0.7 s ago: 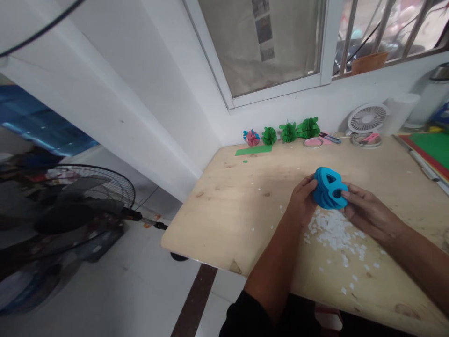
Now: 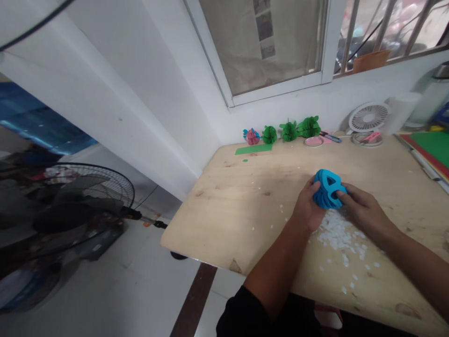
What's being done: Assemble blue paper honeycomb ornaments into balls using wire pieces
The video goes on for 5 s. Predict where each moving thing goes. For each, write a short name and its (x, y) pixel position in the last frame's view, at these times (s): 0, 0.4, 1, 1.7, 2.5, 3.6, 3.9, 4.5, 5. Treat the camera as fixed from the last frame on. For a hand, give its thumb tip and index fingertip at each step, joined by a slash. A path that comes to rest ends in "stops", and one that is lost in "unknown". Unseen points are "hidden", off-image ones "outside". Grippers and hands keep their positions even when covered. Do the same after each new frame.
left hand: (322, 180)/(327, 179) (323, 181)/(325, 178) (325, 181)/(330, 181) (331, 184)/(322, 178) (336, 186)/(324, 178) (343, 191)/(320, 172) (347, 198)/(319, 170) (347, 200)/(322, 170) (347, 199)/(325, 175)
right hand: (334, 191)/(329, 191) (338, 191)/(333, 186) (337, 192)/(333, 188) (334, 195)/(330, 179) (337, 194)/(331, 179) (335, 199)/(330, 181) (339, 200)/(328, 186) stops

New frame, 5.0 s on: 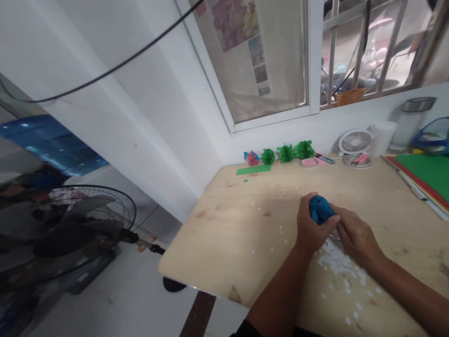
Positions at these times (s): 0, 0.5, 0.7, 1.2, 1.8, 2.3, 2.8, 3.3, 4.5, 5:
left hand: (340, 218)/(319, 195) (330, 214)/(316, 199) (327, 210)/(311, 198) (319, 208)/(306, 194) (334, 212)/(318, 198) (332, 211)/(316, 197) (318, 201)/(315, 194) (332, 212)/(321, 194) (331, 211)/(314, 194) (329, 213)/(314, 194)
right hand: (334, 220)/(322, 203) (331, 222)/(319, 212) (330, 223)/(320, 212) (322, 225)/(321, 202) (321, 224)/(325, 195) (324, 222)/(326, 197) (324, 213)/(320, 200) (331, 208)/(324, 199) (325, 218)/(326, 191) (328, 216)/(325, 193)

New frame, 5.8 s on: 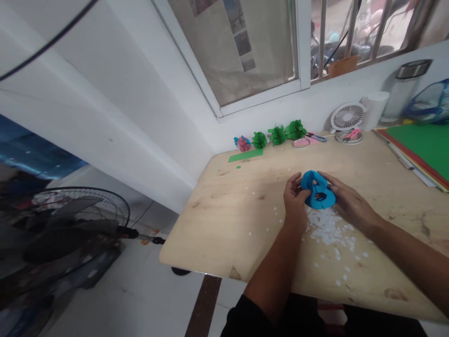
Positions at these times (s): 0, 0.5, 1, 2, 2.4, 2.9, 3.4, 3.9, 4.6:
left hand: (312, 192)/(301, 176) (316, 191)/(304, 176) (323, 196)/(310, 176) (310, 191)/(303, 178) (313, 191)/(304, 177) stops
right hand: (328, 185)/(316, 173) (325, 191)/(317, 175) (325, 196)/(315, 176) (328, 185)/(315, 176) (327, 188)/(315, 176) (321, 191)/(314, 177) (322, 191)/(317, 176) (320, 194)/(314, 176) (320, 196)/(313, 175)

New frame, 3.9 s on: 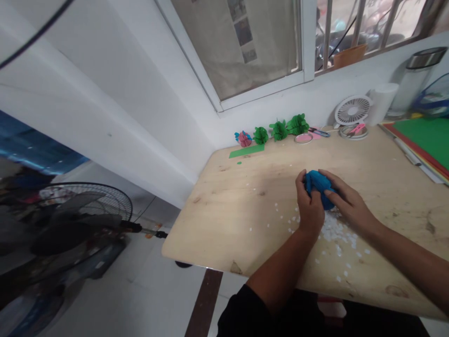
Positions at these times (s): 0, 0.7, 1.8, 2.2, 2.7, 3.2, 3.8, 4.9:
blue paper honeycomb ornament: (320, 188) (317, 186) (320, 183) (326, 187) (321, 181) (327, 184) (332, 182) (320, 182)
left hand: (315, 189)/(306, 171) (316, 189)/(305, 171) (329, 185)/(311, 168) (328, 184)/(311, 167) (337, 191)/(315, 168) (313, 181)/(300, 166) (329, 187)/(317, 171) (311, 187)/(309, 178)
right hand: (323, 190)/(317, 172) (322, 192)/(315, 171) (324, 192)/(317, 170) (332, 181)/(330, 163) (336, 181)/(321, 168) (345, 171)/(327, 170) (344, 174)/(333, 172) (332, 178)/(322, 168)

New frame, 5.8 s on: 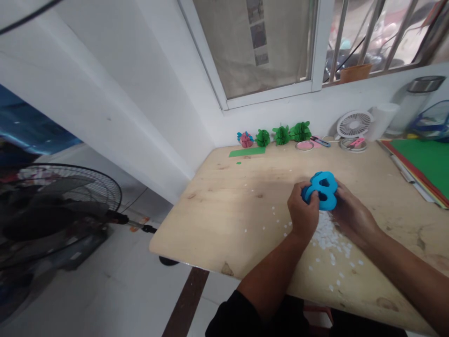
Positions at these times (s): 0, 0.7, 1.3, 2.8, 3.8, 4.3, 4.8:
left hand: (313, 194)/(312, 185) (316, 194)/(318, 189) (314, 193)/(312, 188) (319, 193)/(320, 195) (322, 195)/(322, 197) (316, 192)/(315, 195) (317, 193)/(317, 196)
right hand: (334, 185)/(323, 177) (326, 191)/(328, 179) (325, 193)/(328, 180) (330, 194)/(333, 175) (329, 194)/(330, 180) (325, 195)/(326, 177) (326, 197)/(326, 178)

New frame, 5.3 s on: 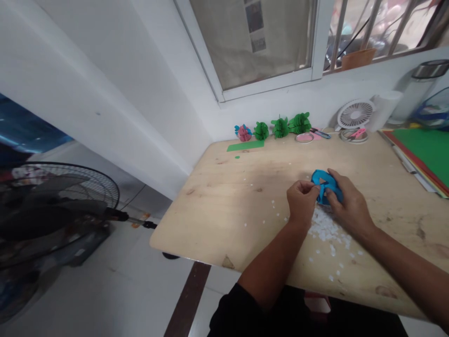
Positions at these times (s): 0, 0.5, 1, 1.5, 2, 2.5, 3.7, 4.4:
blue paper honeycomb ornament: (326, 187) (321, 182) (324, 183) (326, 183) (325, 186) (324, 185) (317, 180) (318, 177)
left hand: (321, 185)/(316, 188) (331, 188)/(311, 178) (320, 183)/(318, 180) (325, 183)/(318, 180) (314, 185)/(317, 180) (314, 189)/(316, 178) (310, 189)/(312, 183) (312, 186)/(311, 179)
right hand: (327, 191)/(326, 170) (319, 197)/(327, 168) (324, 192)/(335, 165) (326, 189)/(335, 165) (325, 189)/(332, 165) (328, 192)/(332, 167) (322, 195)/(314, 186) (323, 194)/(317, 182)

